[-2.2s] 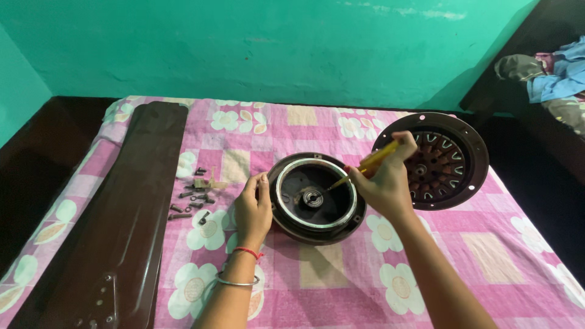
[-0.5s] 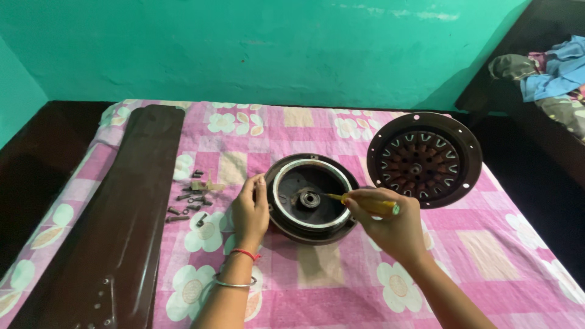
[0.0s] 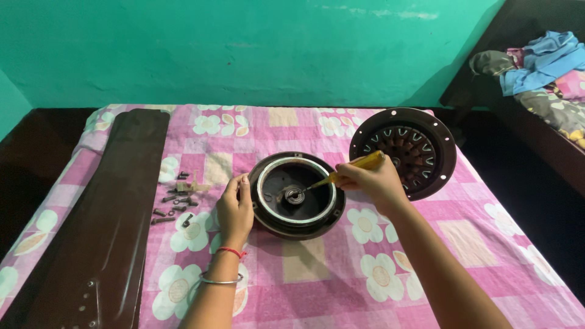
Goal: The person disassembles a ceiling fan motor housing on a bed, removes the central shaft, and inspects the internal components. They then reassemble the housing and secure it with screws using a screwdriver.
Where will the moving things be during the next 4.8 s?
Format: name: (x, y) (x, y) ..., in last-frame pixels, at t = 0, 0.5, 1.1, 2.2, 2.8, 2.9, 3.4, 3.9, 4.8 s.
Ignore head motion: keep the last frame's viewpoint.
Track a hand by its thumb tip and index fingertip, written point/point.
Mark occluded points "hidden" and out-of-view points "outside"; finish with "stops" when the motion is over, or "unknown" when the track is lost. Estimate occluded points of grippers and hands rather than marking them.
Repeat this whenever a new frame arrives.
yellow-handled screwdriver: (352, 168) (342, 174) (327, 181) (346, 193) (411, 183) (409, 188) (348, 206) (353, 246) (369, 260)
left hand: (245, 179)/(247, 175) (244, 177)/(245, 171) (260, 182)/(260, 177) (229, 180)/(220, 172) (245, 180)/(237, 186) (241, 184)/(235, 186) (239, 185)/(237, 182) (235, 184)/(233, 178) (247, 182)/(247, 170)
right hand: (340, 165)/(341, 168) (358, 170)/(352, 170) (340, 176)/(333, 177) (340, 190)/(336, 186) (428, 170)/(416, 166) (422, 173)/(420, 166) (338, 213)/(354, 202) (335, 231)/(345, 229) (341, 189)/(337, 196)

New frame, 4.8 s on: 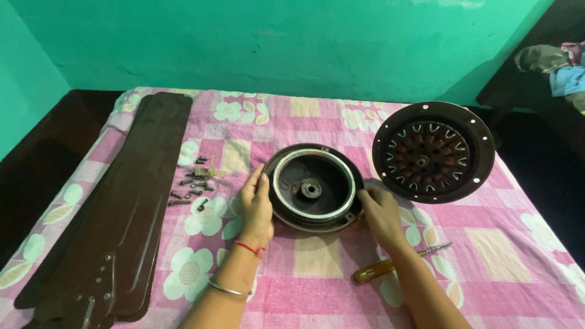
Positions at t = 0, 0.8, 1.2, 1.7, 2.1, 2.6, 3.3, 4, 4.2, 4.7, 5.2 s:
left hand: (265, 176)/(267, 163) (264, 173)/(269, 163) (265, 185)/(266, 172) (265, 182)/(267, 168) (266, 183)/(269, 169) (266, 175)/(269, 161) (265, 178)/(265, 164) (269, 176)/(257, 162) (278, 178)/(262, 161) (279, 179)/(265, 161) (287, 185)/(264, 162)
right hand: (363, 190)/(357, 197) (363, 187)/(355, 185) (364, 186)/(356, 178) (361, 186)/(359, 176) (364, 185)/(359, 173) (361, 186)/(359, 175) (360, 183)/(355, 170) (358, 184)/(368, 165) (344, 192)/(359, 166) (339, 197)/(356, 171) (341, 199)/(363, 168)

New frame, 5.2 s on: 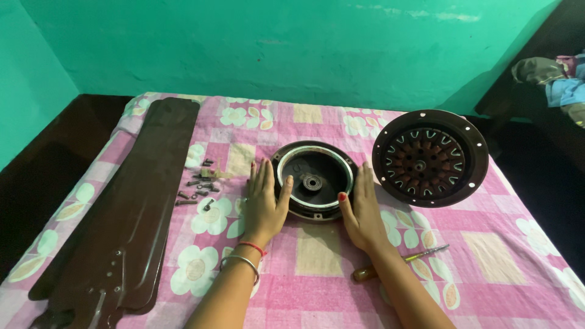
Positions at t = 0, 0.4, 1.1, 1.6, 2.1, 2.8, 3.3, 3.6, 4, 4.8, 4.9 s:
left hand: (290, 180)/(267, 158) (282, 176)/(260, 160) (266, 173)/(254, 163) (372, 172)/(357, 144) (412, 215)/(376, 164) (406, 220)/(370, 170) (410, 215)/(372, 166) (411, 210)/(374, 165) (420, 208)/(393, 157) (417, 202)/(416, 142) (417, 200)/(418, 141)
right hand: (341, 194)/(362, 166) (338, 195)/(356, 167) (464, 219)/(454, 221) (442, 222)/(442, 221) (460, 215)/(465, 199) (460, 192)/(449, 193) (449, 161)/(432, 153) (446, 153)/(428, 144) (444, 152)/(426, 144) (434, 158)/(416, 148) (431, 157)/(414, 147)

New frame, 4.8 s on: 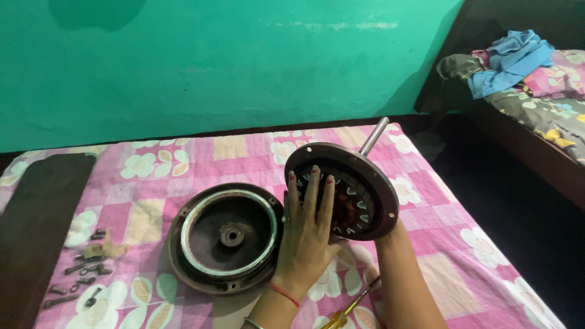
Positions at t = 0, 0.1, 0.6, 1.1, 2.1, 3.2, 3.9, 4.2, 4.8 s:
fan motor cover with stator and rod: (343, 191) (340, 190) (341, 193) (345, 190) (354, 191) (356, 191) (350, 188) (357, 187) (355, 186)
left hand: (349, 241)/(327, 177) (348, 239)/(328, 176) (366, 233)/(312, 166) (356, 235)/(344, 163) (357, 230)/(364, 171) (374, 239)/(339, 158) (387, 207)/(293, 171) (396, 226)/(335, 170) (391, 232)/(330, 168)
right hand: (366, 179)/(346, 170) (363, 179)/(343, 170) (360, 176)/(341, 165) (368, 172)/(350, 160) (372, 174)/(355, 160) (370, 172)/(351, 162) (367, 173)/(347, 164) (374, 171)/(355, 162) (379, 172)/(360, 163)

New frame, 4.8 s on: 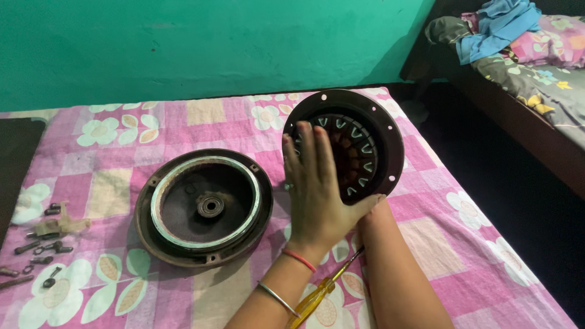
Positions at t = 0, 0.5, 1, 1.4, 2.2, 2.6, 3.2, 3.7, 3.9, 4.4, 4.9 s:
round motor housing with silver ring: (205, 207) (205, 207) (205, 207) (205, 207) (183, 217) (155, 228) (166, 271) (161, 276) (160, 275) (174, 271) (176, 274)
fan motor cover with stator and rod: (345, 148) (326, 153) (331, 145) (339, 144) (276, 178) (217, 180) (187, 205) (190, 208) (190, 208) (191, 207) (201, 201)
left hand: (380, 197)/(317, 129) (361, 185)/(275, 117) (273, 187)/(235, 151) (184, 201)/(148, 178) (113, 216)/(142, 191) (126, 206)/(132, 184) (91, 212)/(129, 184) (86, 210)/(126, 183) (86, 209)/(128, 182) (130, 202)/(135, 184) (143, 211)/(144, 186)
right hand: (367, 138)/(347, 129) (344, 130)/(322, 123) (348, 119)/(329, 111) (368, 125)/(344, 112) (358, 104)/(332, 148) (250, 100)/(247, 144) (182, 119)/(198, 164) (187, 124)/(203, 168) (186, 128)/(201, 170) (186, 130)/(203, 171) (187, 176)/(212, 159)

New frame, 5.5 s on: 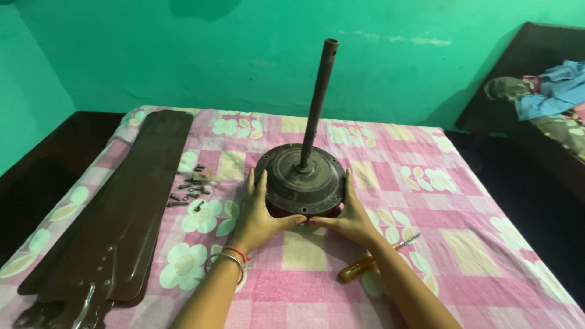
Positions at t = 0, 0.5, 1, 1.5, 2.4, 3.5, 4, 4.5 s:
yellow-handled screwdriver: (368, 263) (368, 263) (368, 263) (360, 258) (331, 164) (313, 161) (327, 156) (323, 161)
round motor housing with silver ring: (302, 217) (301, 217) (300, 216) (302, 218) (301, 220) (310, 214) (324, 218) (318, 217)
left hand: (300, 218)/(261, 169) (304, 219)/(260, 169) (304, 219)/(257, 167) (280, 191)/(248, 168) (283, 194)/(250, 169) (328, 172)/(326, 118) (334, 173)/(340, 129) (333, 171)/(339, 129)
right hand: (313, 224)/(351, 168) (310, 223)/(345, 170) (313, 225)/(352, 169) (354, 275)/(347, 264) (342, 152)/(363, 120) (305, 221)/(349, 168) (301, 223)/(348, 178) (301, 221)/(340, 174)

